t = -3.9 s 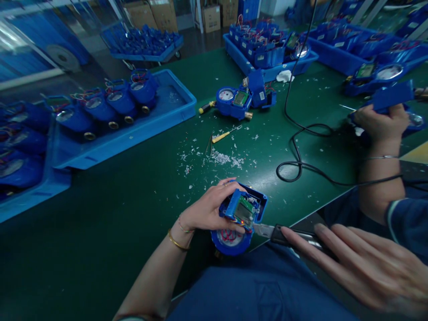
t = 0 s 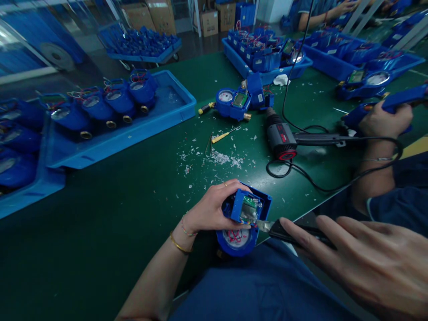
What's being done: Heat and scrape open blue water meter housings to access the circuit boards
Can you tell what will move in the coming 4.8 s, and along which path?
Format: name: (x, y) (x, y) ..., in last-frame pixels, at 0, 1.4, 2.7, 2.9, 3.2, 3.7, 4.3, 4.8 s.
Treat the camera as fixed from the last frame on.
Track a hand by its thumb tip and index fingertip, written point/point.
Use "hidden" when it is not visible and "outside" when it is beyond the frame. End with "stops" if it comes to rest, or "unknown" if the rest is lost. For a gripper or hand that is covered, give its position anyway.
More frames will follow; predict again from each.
black utility knife: hidden (299, 235) (283, 229) (283, 228) (282, 227) (284, 223) (293, 216) (287, 212)
left hand: (253, 232)/(255, 196) (251, 226)/(249, 194) (250, 214)/(235, 186) (251, 212)/(237, 186) (252, 211)/(237, 186) (248, 211)/(238, 185) (249, 211)/(239, 186) (246, 208)/(236, 183)

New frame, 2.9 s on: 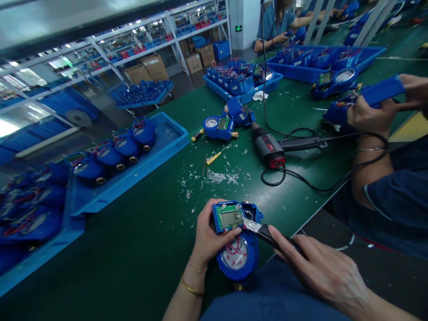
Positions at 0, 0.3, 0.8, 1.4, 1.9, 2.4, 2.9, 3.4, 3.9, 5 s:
black utility knife: (278, 240) (278, 239) (278, 234) (282, 226) (279, 223) (279, 226) (274, 229) (272, 229) (284, 214) (274, 232)
left hand: (244, 228)/(229, 205) (245, 228)/(230, 204) (243, 227)/(230, 204) (244, 227)/(231, 204) (241, 225)/(228, 202) (241, 226)/(227, 203) (238, 224)/(223, 201) (238, 221)/(223, 200) (239, 221)/(223, 200) (244, 223)/(229, 203)
right hand: (285, 249)/(271, 229) (282, 248)/(271, 227) (288, 246)/(272, 225) (296, 234)/(268, 218) (280, 228)/(263, 216) (289, 236)/(269, 215) (280, 239)/(269, 218) (274, 236)/(261, 218) (284, 222)/(271, 209) (280, 243)/(275, 217)

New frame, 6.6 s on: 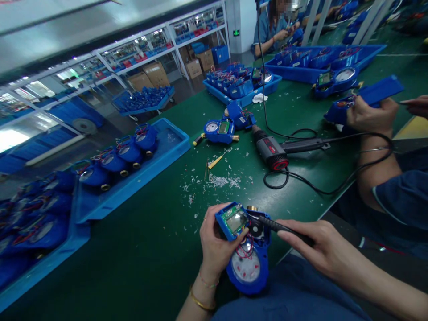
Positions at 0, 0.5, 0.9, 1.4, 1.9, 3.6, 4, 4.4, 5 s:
blue water meter with exposed circuit board: (245, 245) (247, 246) (250, 244) (257, 244) (257, 242) (254, 245) (253, 243) stops
black utility knife: (280, 227) (279, 223) (278, 215) (280, 210) (299, 197) (303, 235) (296, 233) (291, 231) (280, 234)
left hand: (247, 227)/(230, 207) (250, 230)/(231, 208) (255, 236)/(237, 207) (258, 242)/(247, 208) (261, 242)/(250, 207) (261, 233)/(247, 208) (258, 230)/(240, 206) (255, 228)/(236, 206) (254, 226)/(236, 205)
right hand: (280, 232)/(272, 233) (285, 227)/(283, 227) (284, 213)/(300, 227) (283, 208)/(307, 213) (304, 182)/(317, 198) (329, 247)/(294, 220) unknown

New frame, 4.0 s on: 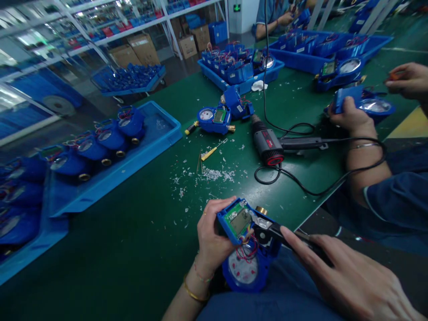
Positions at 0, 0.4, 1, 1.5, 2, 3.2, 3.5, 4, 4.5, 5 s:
black utility knife: (293, 236) (287, 233) (276, 235) (278, 192) (269, 190) stops
left hand: (252, 230)/(234, 205) (249, 228)/(230, 205) (248, 226)/(230, 203) (248, 230)/(228, 203) (254, 234)/(238, 206) (249, 229)/(238, 206) (248, 226)/(233, 205) (247, 228)/(229, 206) (244, 226)/(236, 209) (248, 231)/(227, 203)

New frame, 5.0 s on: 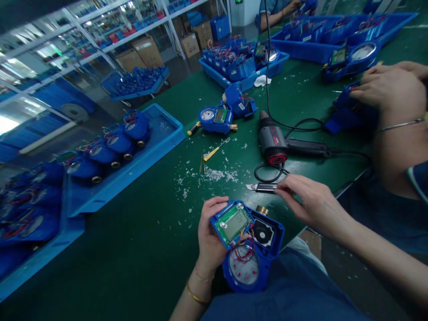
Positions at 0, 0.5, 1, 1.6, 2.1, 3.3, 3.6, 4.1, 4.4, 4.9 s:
blue water meter with exposed circuit board: (247, 244) (246, 243) (247, 245) (246, 245) (212, 228) (200, 229) (202, 227) (204, 226) (204, 225) (207, 223)
left hand: (249, 233)/(227, 206) (248, 235)/(226, 206) (247, 238)/(225, 206) (246, 239)/(224, 207) (204, 221)/(177, 212) (199, 214)/(178, 208) (200, 215)/(179, 207) (199, 214)/(181, 206) (200, 213)/(183, 205) (206, 212)/(187, 200)
right hand: (278, 192)/(275, 193) (282, 227)/(296, 246) (272, 256)/(263, 234) (268, 248)/(264, 233) (219, 209)/(219, 194) (213, 209)/(195, 204) (218, 200)/(215, 200) (219, 203)/(200, 202) (221, 199)/(211, 200) (231, 195)/(223, 194)

